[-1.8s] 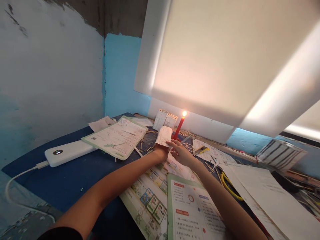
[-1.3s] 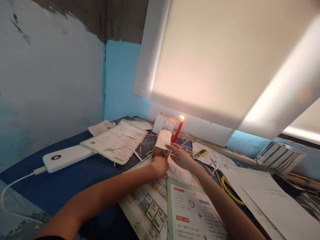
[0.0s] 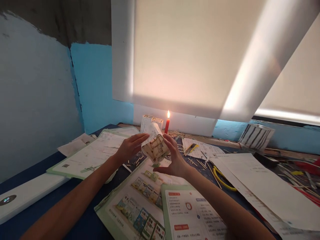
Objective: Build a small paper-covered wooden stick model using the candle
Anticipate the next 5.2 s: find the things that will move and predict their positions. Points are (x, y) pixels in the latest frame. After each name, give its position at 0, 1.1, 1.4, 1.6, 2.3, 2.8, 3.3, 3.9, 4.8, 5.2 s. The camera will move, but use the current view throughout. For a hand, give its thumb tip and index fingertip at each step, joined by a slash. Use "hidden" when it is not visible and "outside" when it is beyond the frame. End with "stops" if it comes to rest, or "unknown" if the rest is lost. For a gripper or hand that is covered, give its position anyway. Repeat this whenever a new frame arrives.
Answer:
paper-covered wooden stick model: (155, 145) (144, 140) (144, 144) (146, 153) (151, 176) (151, 177) (151, 176) (156, 170) stops
left hand: (143, 144)/(150, 136) (135, 127)/(129, 125) (134, 126)/(134, 129) unknown
right hand: (155, 169)/(165, 140) (171, 141)/(178, 124) (162, 153)/(161, 139) (158, 184)/(152, 157) (167, 139)/(169, 150) (183, 145)/(182, 147) (192, 167)/(188, 168) (193, 160)/(190, 159) (193, 167)/(189, 166) (193, 166)/(191, 166)

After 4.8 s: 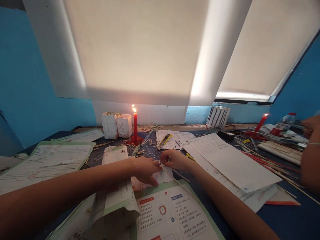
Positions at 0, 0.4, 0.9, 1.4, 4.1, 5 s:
paper-covered wooden stick model: (115, 187) (115, 187) (115, 187) (115, 187) (124, 184) (123, 188)
short glue stick stub: (161, 162) (162, 162) (176, 140) (148, 121) (142, 115) (137, 112)
left hand: (157, 186)/(163, 172) (157, 186)/(163, 172) (158, 182)/(162, 170) (151, 140)/(151, 142) (113, 157)/(112, 164) (111, 160)/(108, 169)
right hand: (166, 164)/(162, 164) (165, 164)/(164, 164) (177, 139)/(178, 139) (150, 124)/(153, 122) (142, 114)/(144, 114) (138, 113)/(138, 113)

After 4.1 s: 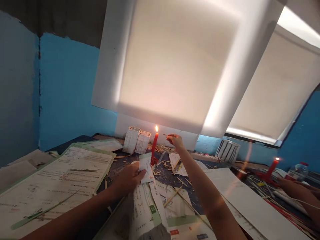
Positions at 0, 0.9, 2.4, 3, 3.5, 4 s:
short glue stick stub: (166, 135) (162, 132) (161, 132) (161, 131) stops

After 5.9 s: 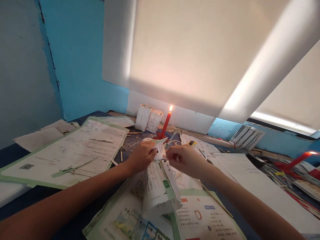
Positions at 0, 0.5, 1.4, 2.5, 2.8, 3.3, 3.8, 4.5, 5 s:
paper-covered wooden stick model: (159, 180) (159, 179) (160, 179) (163, 173) (161, 175) (160, 176) (162, 176) (162, 175) (164, 174)
short glue stick stub: (165, 159) (167, 166) (195, 173) (178, 113) (174, 107) (174, 109) (175, 109) (174, 108) (208, 138)
left hand: (156, 148)/(156, 155) (156, 148)/(155, 156) (162, 164)/(168, 167) (156, 177)/(166, 162) (152, 163)/(158, 163) (153, 164)/(159, 165) (153, 161)/(158, 165) (153, 162)/(158, 163) (170, 210)/(180, 169)
right hand: (171, 160)/(169, 163) (172, 166)/(172, 172) (197, 171)/(196, 172) (179, 114)/(178, 114) (174, 108)/(173, 107) (175, 109)/(175, 110) (177, 106)/(176, 108) (175, 106)/(176, 108) (208, 138)/(206, 138)

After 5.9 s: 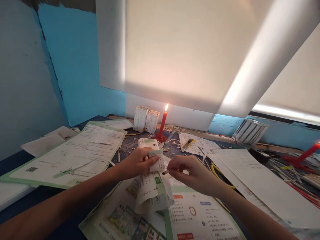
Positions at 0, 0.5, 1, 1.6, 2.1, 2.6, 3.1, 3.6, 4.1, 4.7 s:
paper-covered wooden stick model: (153, 177) (152, 178) (151, 177) (150, 178) (149, 178) (154, 173) (156, 173) (155, 174) (150, 162) (144, 146)
short glue stick stub: (166, 172) (161, 173) (163, 177) (155, 179) (181, 181) (187, 179) (185, 172) (184, 179) hidden hidden
left hand: (159, 158)/(151, 165) (158, 158)/(151, 166) (159, 158)/(151, 166) (158, 160)/(151, 168) (158, 168)/(157, 175) (151, 201)/(164, 175) (153, 214)/(167, 175) (151, 215)/(166, 179) unknown
right hand: (170, 174)/(170, 177) (167, 174)/(163, 179) (167, 177)/(164, 183) (162, 180)/(160, 190) (184, 180)/(182, 183) (189, 179)/(187, 180) (187, 176)/(188, 177) (190, 177)/(189, 180) (189, 165)/(187, 164) (148, 152)/(154, 131)

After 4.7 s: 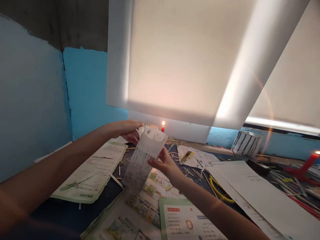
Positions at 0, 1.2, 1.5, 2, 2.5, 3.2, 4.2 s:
paper-covered wooden stick model: (143, 159) (154, 164) (154, 163) (153, 163) (153, 165) stops
right hand: (147, 163)/(152, 145) (158, 151)/(157, 142) (160, 150)/(157, 143) (161, 148)/(157, 142) (160, 148)/(156, 143) (161, 153)/(156, 144) (161, 147)/(157, 140)

